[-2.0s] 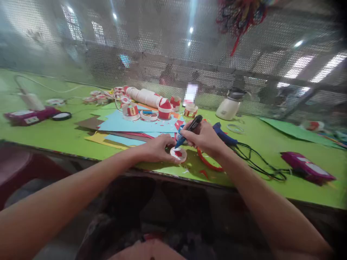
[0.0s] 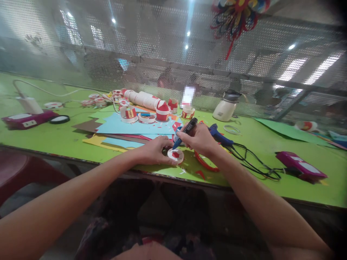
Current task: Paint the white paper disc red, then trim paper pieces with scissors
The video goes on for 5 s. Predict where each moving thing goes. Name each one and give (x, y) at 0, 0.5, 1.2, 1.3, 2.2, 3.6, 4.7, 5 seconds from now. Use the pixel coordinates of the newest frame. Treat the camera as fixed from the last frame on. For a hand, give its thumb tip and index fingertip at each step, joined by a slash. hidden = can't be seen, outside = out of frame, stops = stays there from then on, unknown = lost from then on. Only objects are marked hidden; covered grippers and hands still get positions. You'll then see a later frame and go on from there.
right hand: (176, 134)/(181, 138) (175, 135)/(181, 140) (175, 135)/(182, 141) (176, 135)/(181, 141) (177, 132)/(184, 141) (175, 133)/(185, 143) (184, 129)/(189, 136) (179, 134)/(187, 141)

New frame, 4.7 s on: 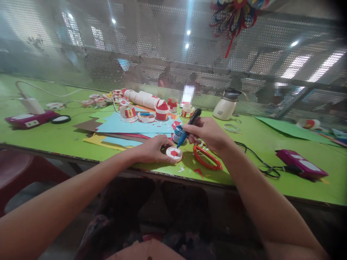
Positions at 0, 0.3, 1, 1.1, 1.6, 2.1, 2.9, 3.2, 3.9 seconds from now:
right hand: (182, 128)/(187, 134) (177, 132)/(185, 139) (176, 135)/(183, 142) (175, 135)/(183, 142) (175, 135)/(184, 144) (179, 127)/(186, 135) (174, 129)/(181, 139) (174, 129)/(180, 137) (171, 130)/(179, 137)

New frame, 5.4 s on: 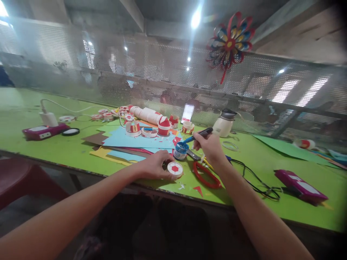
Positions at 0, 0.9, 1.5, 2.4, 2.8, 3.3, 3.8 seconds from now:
blue and black marker pen: (197, 136) (188, 142) (192, 140) (197, 136) (197, 137) (197, 136) (190, 143)
left hand: (178, 181)/(176, 167) (184, 157)/(183, 136) (183, 158)/(184, 136) (183, 158)/(182, 138) (182, 157)/(183, 139) (177, 151)/(177, 135) (176, 178)/(177, 157)
right hand: (192, 132)/(194, 138) (181, 144)/(182, 145) (184, 139)/(190, 147) (197, 127)/(199, 137) (196, 127)/(199, 137) (197, 127)/(201, 139) (187, 137)/(192, 147)

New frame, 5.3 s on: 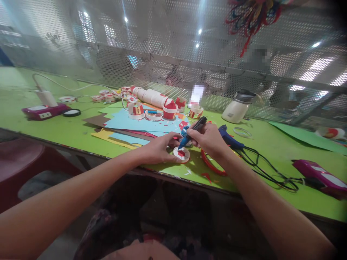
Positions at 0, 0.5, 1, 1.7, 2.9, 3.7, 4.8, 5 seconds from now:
right hand: (188, 132)/(189, 134) (186, 132)/(187, 135) (185, 132)/(186, 137) (190, 129)/(193, 133) (185, 131)/(191, 140) (189, 130)/(195, 137) (184, 134)/(192, 139) (186, 132)/(192, 138)

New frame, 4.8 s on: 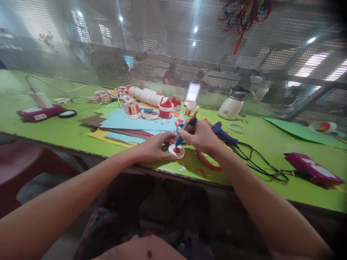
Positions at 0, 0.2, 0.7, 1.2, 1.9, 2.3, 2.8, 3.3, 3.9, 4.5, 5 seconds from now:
blue and black marker pen: (185, 133) (186, 132) (188, 131) (187, 131) (186, 132) (184, 135) (188, 130) (188, 131) (187, 132) (193, 126) (190, 127)
right hand: (178, 131)/(186, 136) (180, 129)/(186, 135) (182, 128)/(186, 132) (180, 129)/(184, 132) (179, 132)/(182, 135) (177, 136)/(181, 138) (182, 129)/(185, 132) (181, 130)/(185, 133) (181, 130)/(188, 135) (187, 121)/(192, 127) (182, 122)/(186, 129)

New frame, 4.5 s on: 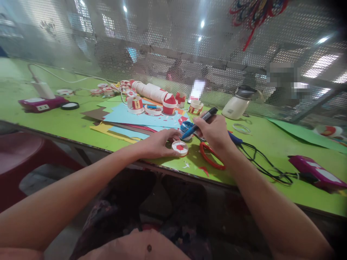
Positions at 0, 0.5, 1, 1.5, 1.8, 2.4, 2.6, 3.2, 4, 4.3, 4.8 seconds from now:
blue and black marker pen: (198, 123) (195, 125) (191, 127) stops
right hand: (193, 118)/(197, 125) (188, 119)/(191, 127) (182, 123)/(190, 134) (183, 127)/(187, 135) (182, 127)/(187, 135) (182, 127)/(191, 138) (181, 127)/(191, 138) (184, 124)/(190, 132) (183, 127)/(189, 137) stops

